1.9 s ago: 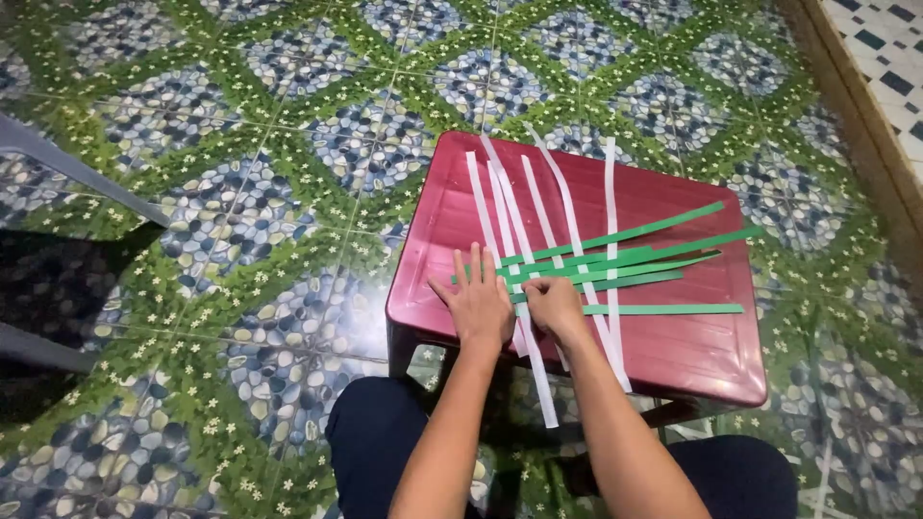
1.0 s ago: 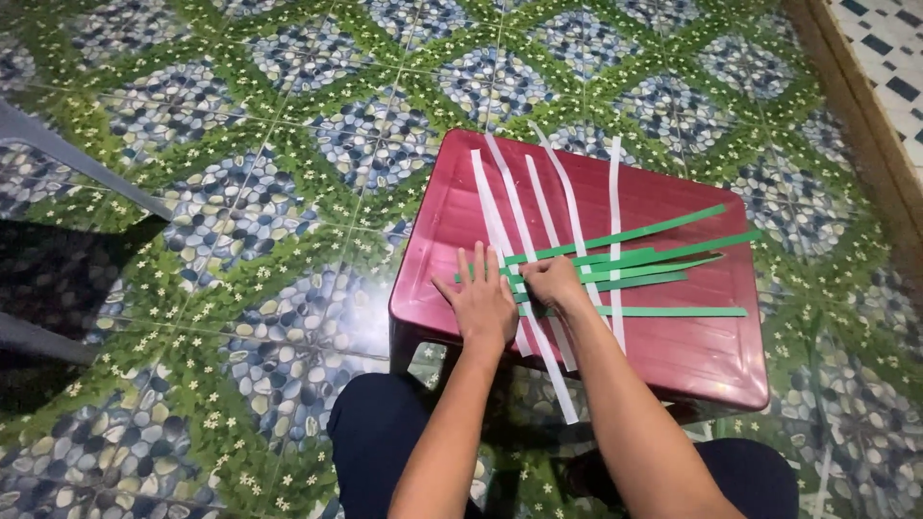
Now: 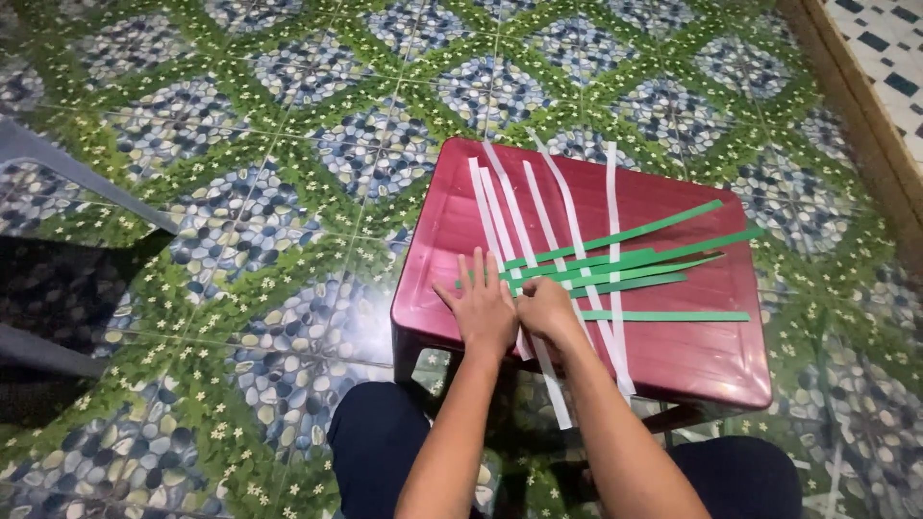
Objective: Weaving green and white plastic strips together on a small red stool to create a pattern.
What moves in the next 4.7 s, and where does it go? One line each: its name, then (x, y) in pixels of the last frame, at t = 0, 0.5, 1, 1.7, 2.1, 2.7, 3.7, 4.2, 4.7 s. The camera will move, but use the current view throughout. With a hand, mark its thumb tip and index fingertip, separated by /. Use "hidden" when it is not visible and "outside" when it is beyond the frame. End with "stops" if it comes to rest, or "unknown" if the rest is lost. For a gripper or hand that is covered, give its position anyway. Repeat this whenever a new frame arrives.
right hand: (520, 300)/(526, 290) (547, 288)/(546, 284) (545, 294)/(551, 280) (549, 291)/(553, 281) (542, 274)/(541, 265) (525, 281)/(536, 267) (543, 294)/(538, 296) (562, 332)/(563, 283) (592, 336)/(562, 255)

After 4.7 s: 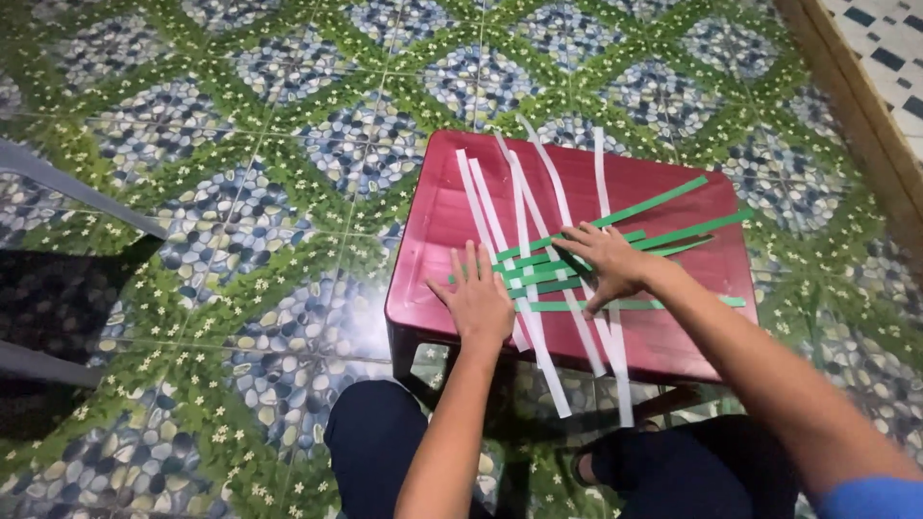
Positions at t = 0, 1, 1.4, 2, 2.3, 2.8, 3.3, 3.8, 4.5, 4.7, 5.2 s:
right hand: (586, 322)/(554, 242) (578, 299)/(554, 237) (576, 296)/(554, 237) (596, 260)/(607, 247) (590, 248)/(606, 241) (588, 257)/(595, 249) (570, 254)/(570, 250) (571, 257)/(581, 250) (549, 270)/(555, 258) (541, 276)/(552, 262) (557, 278)/(555, 256)

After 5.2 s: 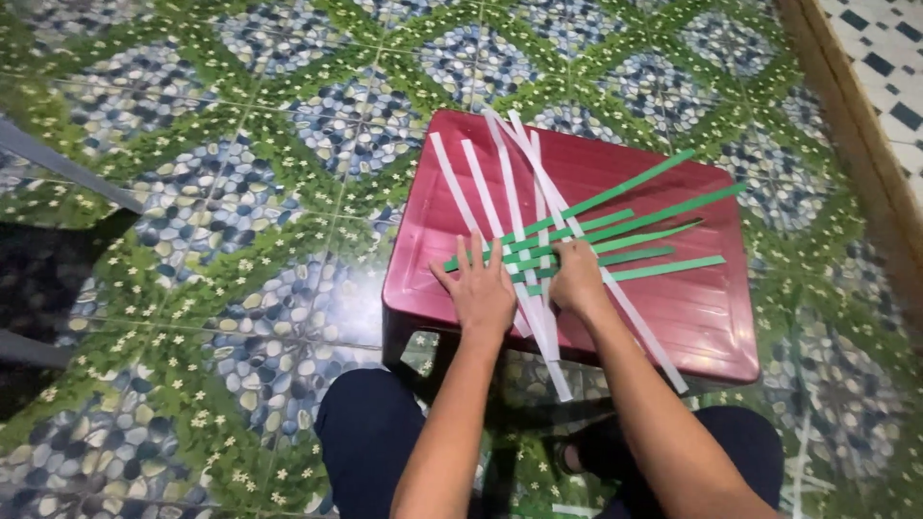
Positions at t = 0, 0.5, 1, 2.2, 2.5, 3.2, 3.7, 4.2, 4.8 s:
right hand: (557, 270)/(555, 248) (531, 286)/(532, 258) (536, 288)/(537, 250) (542, 245)/(543, 213) (540, 243)/(531, 222) (546, 245)/(535, 227) (562, 269)/(574, 250) (563, 271)/(563, 253) (552, 275)/(552, 258)

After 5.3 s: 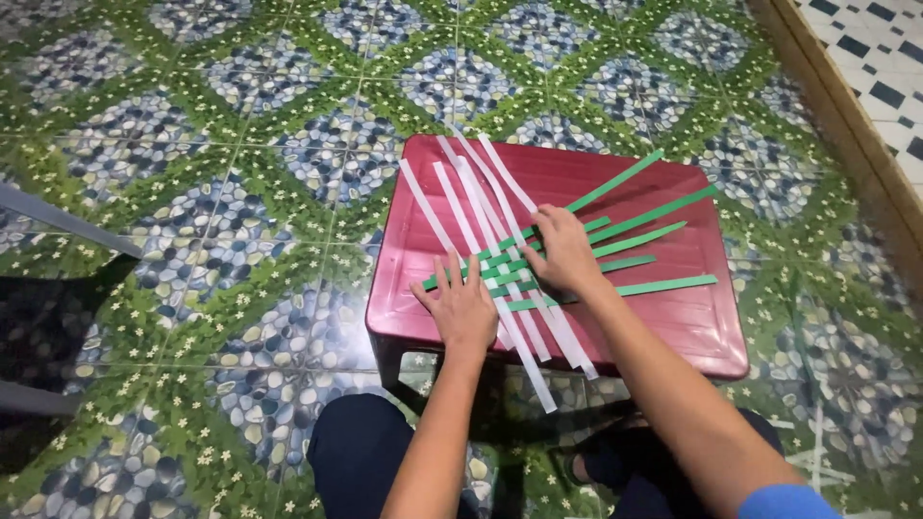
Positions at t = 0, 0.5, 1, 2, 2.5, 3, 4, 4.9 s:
right hand: (524, 247)/(533, 214) (521, 244)/(528, 237) (524, 244)/(526, 237) (519, 233)/(525, 232) (527, 260)/(530, 231) (534, 256)/(530, 235) (545, 254)/(532, 243) (548, 255)/(536, 250)

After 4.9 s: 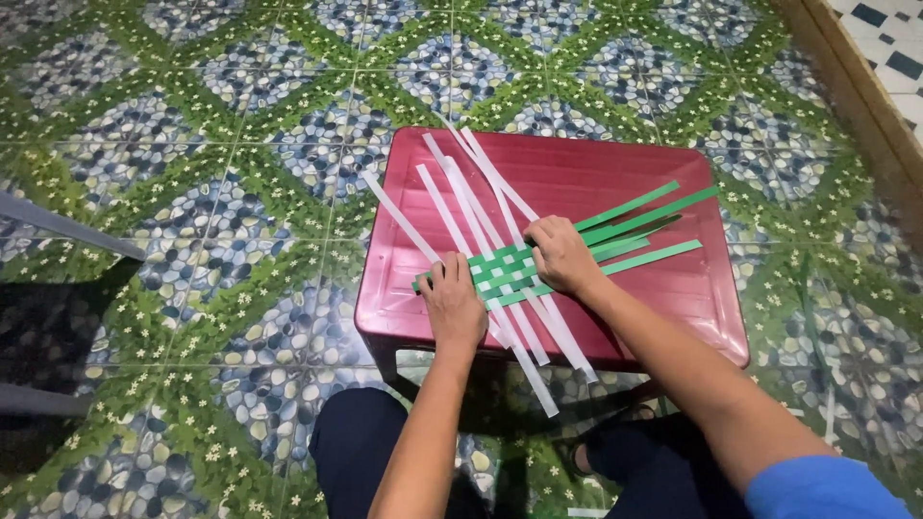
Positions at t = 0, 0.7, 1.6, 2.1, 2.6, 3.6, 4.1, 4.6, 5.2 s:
left hand: (467, 291)/(461, 259) (475, 292)/(487, 257) (474, 295)/(483, 260) (471, 292)/(483, 259) (470, 292)/(480, 259) (464, 293)/(481, 246) (466, 291)/(483, 253) (467, 290)/(477, 249) (466, 291)/(476, 246)
right hand: (540, 246)/(527, 242) (542, 238)/(530, 226) (544, 280)/(543, 258) (525, 265)/(552, 245) (525, 266)/(541, 248) (521, 265)/(530, 252) (516, 263)/(525, 241) (501, 259)/(505, 226) (501, 255)/(505, 233)

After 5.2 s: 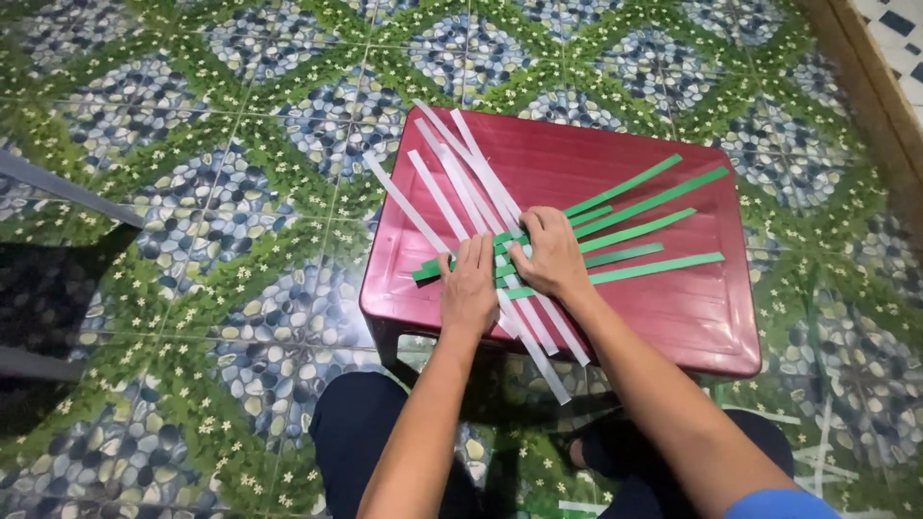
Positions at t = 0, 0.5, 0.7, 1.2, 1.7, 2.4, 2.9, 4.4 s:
left hand: (477, 280)/(490, 234) (483, 275)/(491, 235) (487, 270)/(486, 231) (461, 245)/(415, 237) (462, 248)/(433, 223) (468, 245)/(426, 218) (464, 241)/(421, 220) (466, 239)/(442, 244)
right hand: (514, 245)/(521, 222) (517, 249)/(527, 230) (520, 255)/(532, 228) (519, 256)/(527, 232) (521, 258)/(528, 235) (542, 249)/(528, 235) (544, 251)/(527, 238) (542, 241)/(540, 220)

